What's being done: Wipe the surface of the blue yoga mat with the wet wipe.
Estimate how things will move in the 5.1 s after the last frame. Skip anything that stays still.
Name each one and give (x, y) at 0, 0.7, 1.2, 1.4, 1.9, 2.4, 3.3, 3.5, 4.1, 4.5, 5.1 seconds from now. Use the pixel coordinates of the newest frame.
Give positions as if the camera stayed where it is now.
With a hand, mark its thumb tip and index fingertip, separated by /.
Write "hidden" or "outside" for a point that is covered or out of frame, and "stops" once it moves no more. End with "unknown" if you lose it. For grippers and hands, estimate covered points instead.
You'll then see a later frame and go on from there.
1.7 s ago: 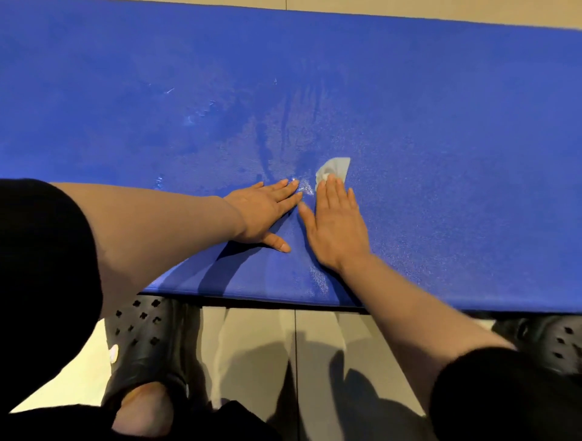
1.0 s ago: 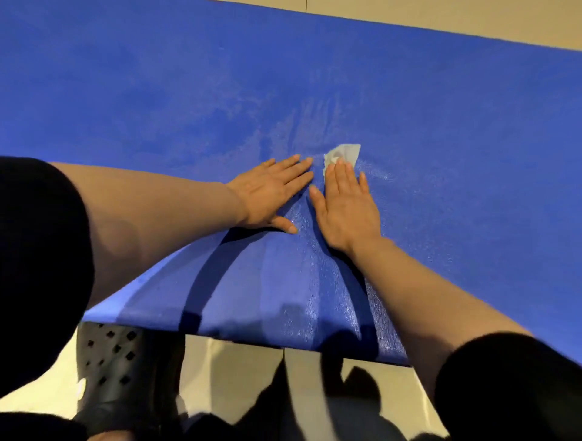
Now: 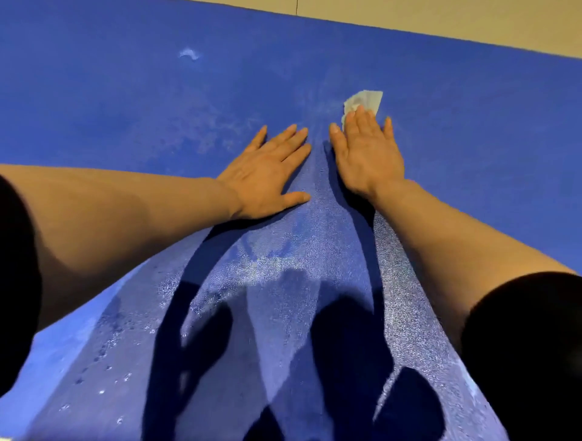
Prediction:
white wet wipe: (361, 106) (345, 71) (365, 40) (349, 47) (355, 40) (341, 9) (313, 25) (318, 30) (349, 62) (345, 87) (309, 123)
left hand: (307, 192)/(308, 138) (307, 113)/(300, 76) (311, 97)/(305, 60) (312, 93)/(306, 56) (314, 97)/(309, 59) (281, 84)/(266, 41) (278, 89)/(265, 43) (270, 95)/(264, 44) (262, 123)/(260, 74) (251, 154)/(253, 105) (241, 177)/(247, 130)
right hand: (334, 135)/(354, 113) (326, 108)/(338, 77) (343, 75)/(358, 49) (321, 79)/(342, 60) (325, 75)/(345, 50) (304, 34)/(330, 18) (286, 54)/(308, 35) (303, 67)/(317, 39) (317, 92)/(341, 71) (318, 124)/(341, 97) (271, 162)/(301, 132)

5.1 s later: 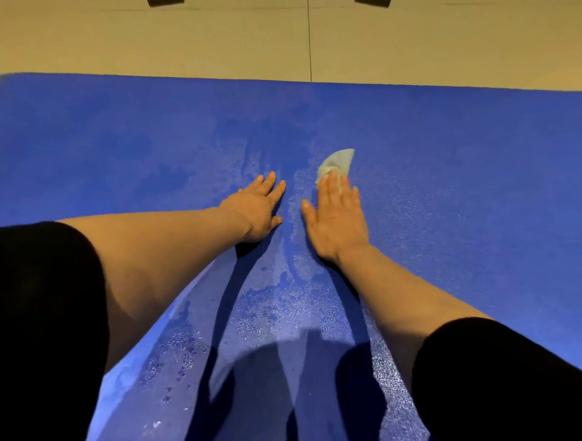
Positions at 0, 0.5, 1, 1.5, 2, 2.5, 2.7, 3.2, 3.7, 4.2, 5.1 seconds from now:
white wet wipe: (335, 167) (315, 200) (324, 225) (324, 247) (350, 294) (363, 334) (314, 363) (324, 412) outside (335, 424) (310, 374)
left hand: (280, 216)/(281, 177) (280, 230)/(280, 192) (283, 251)/(283, 212) (285, 273)/(283, 231) (292, 342)/(290, 295) (293, 422)/(292, 361) outside/(291, 390) outside/(290, 393) outside/(291, 396) outside/(284, 391) outside/(281, 373)
right hand: (306, 201)/(327, 175) (289, 237)/(309, 204) (299, 267)/(317, 229) (307, 289)/(321, 249) (326, 340)/(345, 296) (339, 378)/(355, 334) (291, 422)/(301, 367) outside/(318, 410) outside/(333, 436) outside/(327, 411) (270, 424)/(302, 373)

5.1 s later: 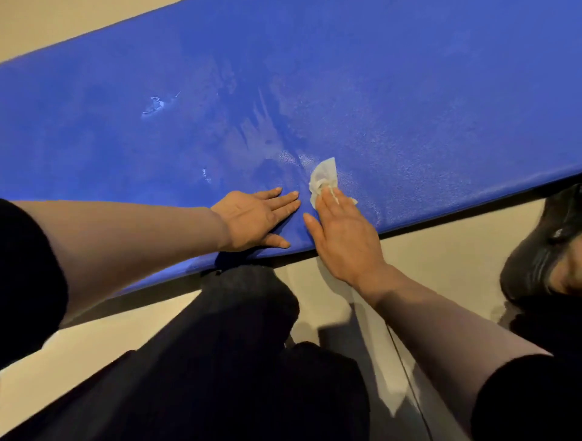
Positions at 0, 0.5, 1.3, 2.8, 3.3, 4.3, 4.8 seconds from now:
white wet wipe: (324, 181) (310, 166) (298, 134) (287, 94) (284, 67) (266, 32) (257, 20)
left hand: (294, 242)/(304, 195) (296, 219)/(283, 162) (297, 213)/(283, 159) (278, 159)/(266, 122) (274, 132)/(262, 102) (275, 91)/(260, 62) (262, 64)/(248, 37)
right hand: (306, 215)/(320, 193) (291, 206)/(308, 180) (283, 172)/(297, 142) (277, 129)/(283, 104) (274, 101)/(279, 77) (266, 61)/(259, 42) (259, 51)/(253, 27)

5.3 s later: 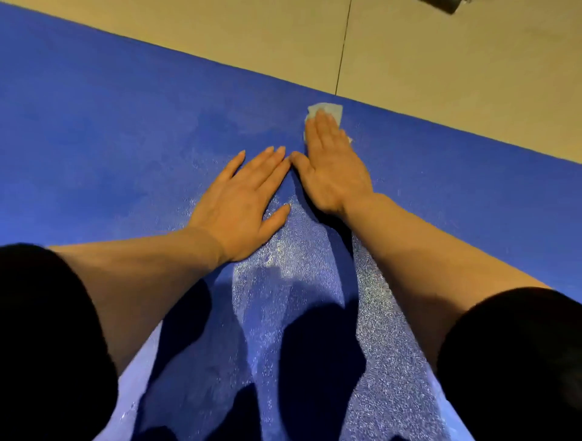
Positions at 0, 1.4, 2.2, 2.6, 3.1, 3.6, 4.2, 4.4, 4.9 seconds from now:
white wet wipe: (325, 115) (295, 84) (326, 130) (315, 156) (273, 202) (239, 261) (267, 319) (242, 337) (219, 398)
left hand: (288, 204)/(284, 158) (277, 181)/(254, 139) (269, 181)/(258, 133) (221, 227)/(217, 173) (204, 262)/(202, 206) (183, 309)/(186, 247) (161, 359)/(174, 295) (154, 380)/(164, 313) outside/(149, 370)
right hand: (299, 150)/(315, 114) (285, 114)/(296, 79) (294, 169)/(315, 136) (274, 191)/(301, 157) (232, 245)/(264, 203) (199, 314)/(232, 261) (225, 379)/(264, 311) (180, 390)/(233, 328) outside/(212, 385)

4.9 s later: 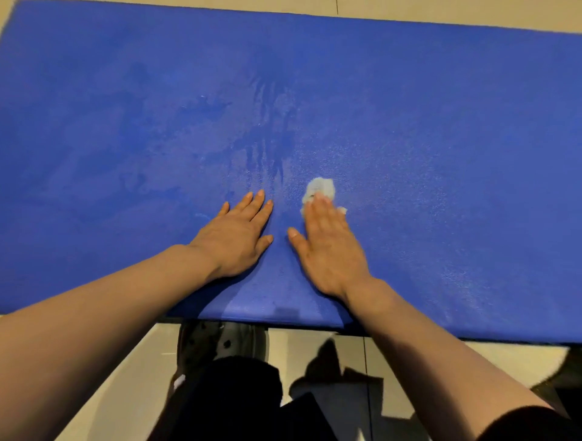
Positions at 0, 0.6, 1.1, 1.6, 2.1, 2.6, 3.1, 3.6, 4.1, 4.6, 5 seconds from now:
white wet wipe: (319, 193) (304, 241) (339, 275) (340, 295) (303, 294) (263, 271) (266, 250) (272, 224) (282, 212) (278, 191) (285, 178)
left hand: (271, 234)/(270, 195) (267, 258)/(270, 220) (264, 272)/(272, 236) (265, 275)/(274, 239) (232, 278)/(245, 239) (234, 276)/(241, 235) (234, 275)/(240, 233) (234, 276)/(241, 234) (235, 276)/(239, 234) (236, 239)/(234, 204) (244, 220)/(240, 188)
right hand: (290, 229)/(310, 198) (292, 288)/(299, 242) (317, 316)/(334, 269) (311, 338)/(335, 293) (265, 343)/(289, 291) (237, 316)/(257, 282) (238, 298)/(259, 263) (244, 265)/(265, 229) (253, 254)/(275, 216) (254, 234)/(274, 199) (264, 224)/(280, 191)

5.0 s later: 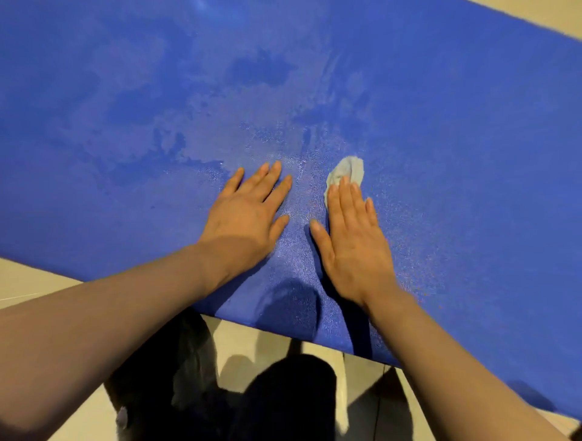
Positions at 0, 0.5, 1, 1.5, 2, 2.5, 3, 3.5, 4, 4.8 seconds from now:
white wet wipe: (346, 175) (353, 125) (377, 85) (371, 56) (379, 47) (400, 37) (410, 18) outside outside outside
left hand: (286, 212)/(287, 173) (285, 195)/(283, 172) (318, 91)/(312, 53) (317, 85)/(311, 45) (320, 84)/(312, 44) (318, 81)/(313, 41) (320, 83)/(314, 49) (314, 29)/outside (315, 24)/outside (315, 21)/outside
right hand: (313, 224)/(332, 187) (320, 168)/(341, 136) (347, 124)/(366, 96) (342, 90)/(363, 63) (350, 83)/(372, 53) (370, 73)/(394, 45) (381, 53)/(399, 28) (392, 14)/outside outside (368, 11)/outside

